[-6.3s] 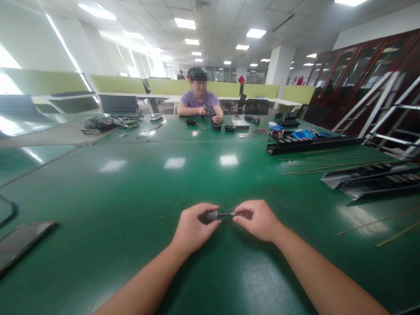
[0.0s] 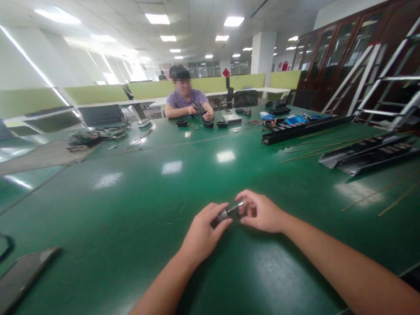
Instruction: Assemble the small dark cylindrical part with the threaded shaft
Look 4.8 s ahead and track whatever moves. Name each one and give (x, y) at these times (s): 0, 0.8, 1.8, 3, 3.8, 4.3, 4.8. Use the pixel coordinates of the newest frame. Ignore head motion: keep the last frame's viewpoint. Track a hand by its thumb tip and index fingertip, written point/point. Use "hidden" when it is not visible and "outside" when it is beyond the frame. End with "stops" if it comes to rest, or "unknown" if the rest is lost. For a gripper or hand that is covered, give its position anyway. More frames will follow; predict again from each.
dark threaded metal shaft: (236, 207) (242, 217) stops
left hand: (229, 220)/(231, 208) (232, 228)/(230, 218) (231, 227)/(230, 216) stops
right hand: (242, 224)/(236, 204) (241, 226)/(233, 218) (238, 223)/(233, 221) (239, 224)/(237, 223) stops

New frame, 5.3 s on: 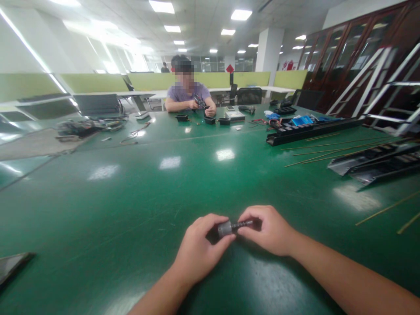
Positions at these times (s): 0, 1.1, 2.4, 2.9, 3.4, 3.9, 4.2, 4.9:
right hand: (240, 231)/(239, 229) (241, 230)/(240, 228) (242, 228)/(241, 226) (242, 227)/(241, 225) (243, 226)/(242, 224) (242, 225)/(242, 224) stops

